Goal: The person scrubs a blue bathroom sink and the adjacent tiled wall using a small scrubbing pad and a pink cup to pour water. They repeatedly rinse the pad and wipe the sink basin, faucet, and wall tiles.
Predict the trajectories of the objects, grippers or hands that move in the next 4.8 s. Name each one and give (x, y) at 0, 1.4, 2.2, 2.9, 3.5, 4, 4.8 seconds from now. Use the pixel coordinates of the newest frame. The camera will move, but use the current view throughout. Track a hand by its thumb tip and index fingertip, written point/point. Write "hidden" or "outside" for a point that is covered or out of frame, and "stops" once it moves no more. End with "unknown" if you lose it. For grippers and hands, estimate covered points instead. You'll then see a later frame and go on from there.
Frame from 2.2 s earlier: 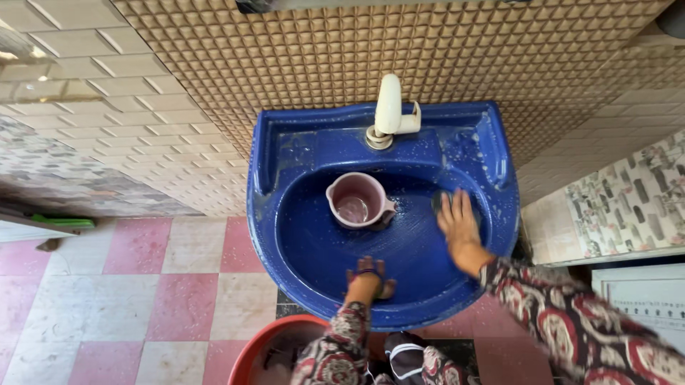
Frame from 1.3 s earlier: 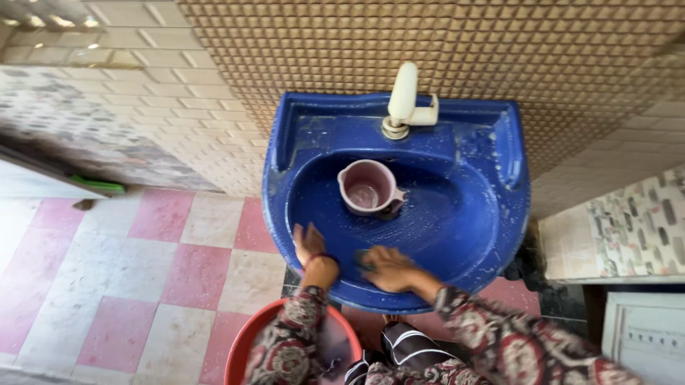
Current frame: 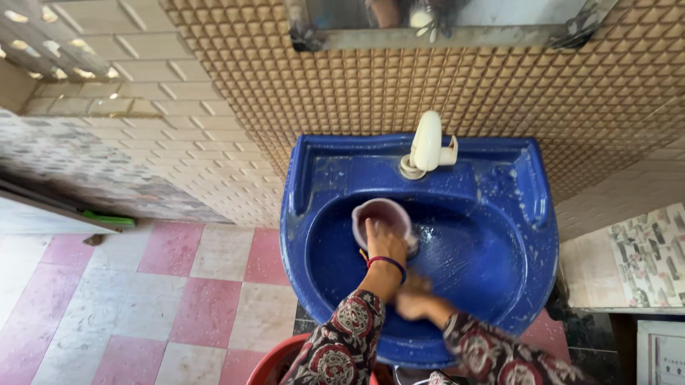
pink plastic cup: (382, 224) (347, 144) (334, 142) (324, 139) stops
grey scrub brush with red and white bristles: (408, 287) (383, 241) (412, 231) (370, 206) (327, 227) (303, 211) (412, 189)
left hand: (396, 242)/(390, 229) (356, 179)/(353, 180) (355, 173)/(347, 151) (287, 225)/(269, 205) (298, 210)/(280, 191) (275, 206)/(284, 191) (315, 213)/(281, 193)
right hand: (399, 299)/(397, 284) (386, 262)/(384, 244) (401, 258)/(409, 233) (380, 208)/(374, 206) (316, 248)/(327, 240) (298, 237)/(294, 206) (386, 197)/(443, 186)

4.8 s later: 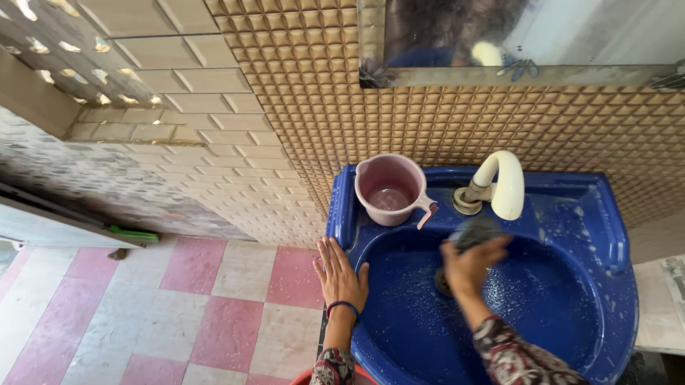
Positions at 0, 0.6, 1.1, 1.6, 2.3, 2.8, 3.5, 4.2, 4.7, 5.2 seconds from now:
grey scrub brush with red and white bristles: (474, 237) (476, 233) (439, 225) (556, 240) (404, 249) (449, 244) (459, 242) (519, 251) (564, 265) (568, 280)
left hand: (367, 262)/(331, 239) (365, 262)/(337, 237) (367, 272)/(367, 238) (375, 274)/(379, 236) (366, 262)/(374, 227) (394, 258)/(383, 227) (393, 264)/(383, 226) (395, 270)/(382, 230) (410, 273)/(389, 235) (483, 291)/(456, 262)
right hand: (444, 244)/(512, 236) (456, 250)/(513, 219) (445, 248)/(467, 209) (538, 269)/(585, 228) (392, 250)/(397, 239) (426, 258)/(429, 250) (432, 253)/(429, 241) (492, 244)/(492, 245) (548, 297)/(520, 259) (566, 279)/(539, 270)

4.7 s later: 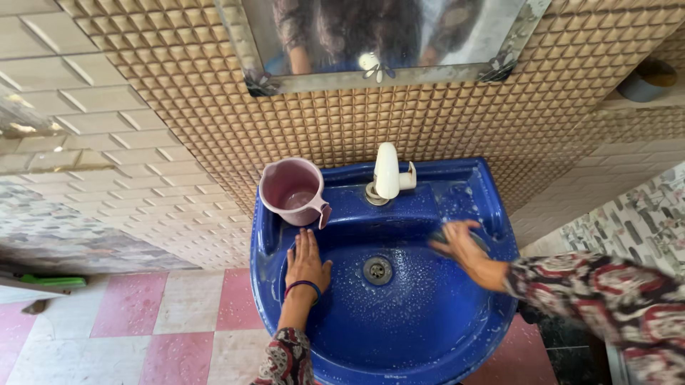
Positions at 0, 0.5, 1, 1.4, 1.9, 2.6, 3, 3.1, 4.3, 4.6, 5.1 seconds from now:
grey scrub brush with red and white bristles: (458, 240) (467, 253) (474, 248) (463, 198) (453, 204) (471, 198) (474, 202) (455, 206) (464, 208) (430, 231) (412, 154)
left hand: (330, 263)/(308, 230) (398, 272)/(375, 250) (430, 275)/(409, 264) (432, 265)/(414, 259) (405, 240)/(406, 243) (428, 225)/(426, 232) (430, 237)/(437, 239) (426, 237)/(434, 239) (385, 223)/(397, 229) (374, 224)/(389, 226) (378, 183)/(401, 170)
right hand: (449, 269)/(425, 239) (464, 252)/(445, 248) (471, 254)/(452, 249) (464, 222)/(459, 194) (437, 221)/(442, 202) (458, 216)/(458, 195) (451, 215)/(459, 197) (441, 219)/(447, 200) (445, 226)/(448, 205) (427, 242)/(425, 224) (407, 167)/(407, 144)

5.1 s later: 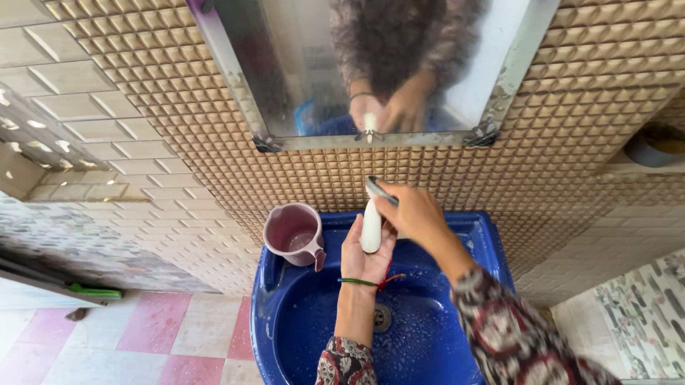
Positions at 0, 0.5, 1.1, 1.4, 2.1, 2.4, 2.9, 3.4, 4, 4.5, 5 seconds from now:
grey scrub brush with red and white bristles: (382, 192) (376, 185) (370, 187) (355, 227) (348, 200) (359, 190) (394, 206) (391, 205) (392, 206) (398, 244) (392, 211)
left hand: (357, 217)/(379, 206) (337, 218)/(370, 200) (327, 218)/(369, 196) (328, 227)/(370, 207) (328, 220)/(364, 208) (371, 214)/(382, 210) (392, 216)/(387, 226) (390, 217)/(381, 226) (389, 209)/(380, 223) (368, 185)/(366, 218) (356, 189)/(357, 220)
right hand: (376, 204)/(379, 183) (363, 207)/(364, 186) (359, 206)/(362, 189) (353, 254)/(346, 235) (352, 224)/(349, 213) (358, 198)/(360, 184) (372, 193)/(376, 196) (364, 195)/(384, 201) (371, 189)/(385, 197) (404, 218)/(383, 231) (403, 208)/(381, 223)

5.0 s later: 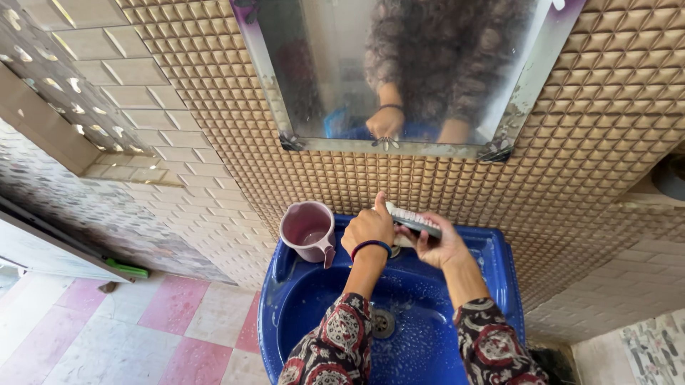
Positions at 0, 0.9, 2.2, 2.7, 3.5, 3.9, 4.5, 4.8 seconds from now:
grey scrub brush with red and white bristles: (413, 220) (405, 236) (417, 251) (430, 250) (415, 254) (413, 258) (412, 255) (400, 257)
left hand: (380, 193)/(377, 224) (381, 188)/(357, 209) (389, 190)/(365, 212) (400, 200)/(378, 199) (387, 219)/(381, 212) stops
right hand: (424, 218)/(401, 230) (406, 232)/(394, 223) (420, 241)/(414, 237) (442, 246)/(436, 248) (414, 241)/(397, 251) (414, 251)/(399, 254) (416, 254)/(401, 255) (402, 245)/(392, 250)

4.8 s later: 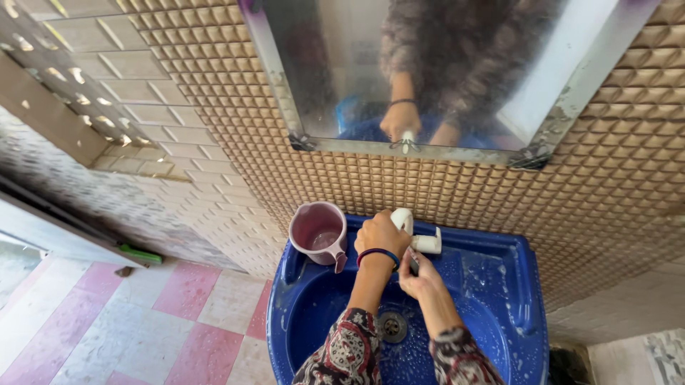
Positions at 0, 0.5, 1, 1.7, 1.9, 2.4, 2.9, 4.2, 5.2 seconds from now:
grey scrub brush with red and white bristles: (413, 263) (423, 265) (424, 282) (427, 259) (426, 235) (427, 242) (418, 266) (427, 237) (430, 287)
left hand: (404, 229)/(395, 223) (405, 230)/(396, 224) (410, 229)/(398, 226) (417, 229)/(403, 226) (416, 230)/(403, 225) (416, 228)/(404, 224) (421, 231)/(413, 234) (421, 232)/(415, 231) (425, 225)/(414, 237)
right hand: (416, 251)/(405, 255) (423, 254)/(409, 258) (432, 270)/(420, 275) (414, 262)/(439, 245) (413, 257)/(435, 239) (411, 261)/(437, 243) (406, 273)/(432, 256) (415, 256)/(428, 236) (434, 290)/(445, 268)

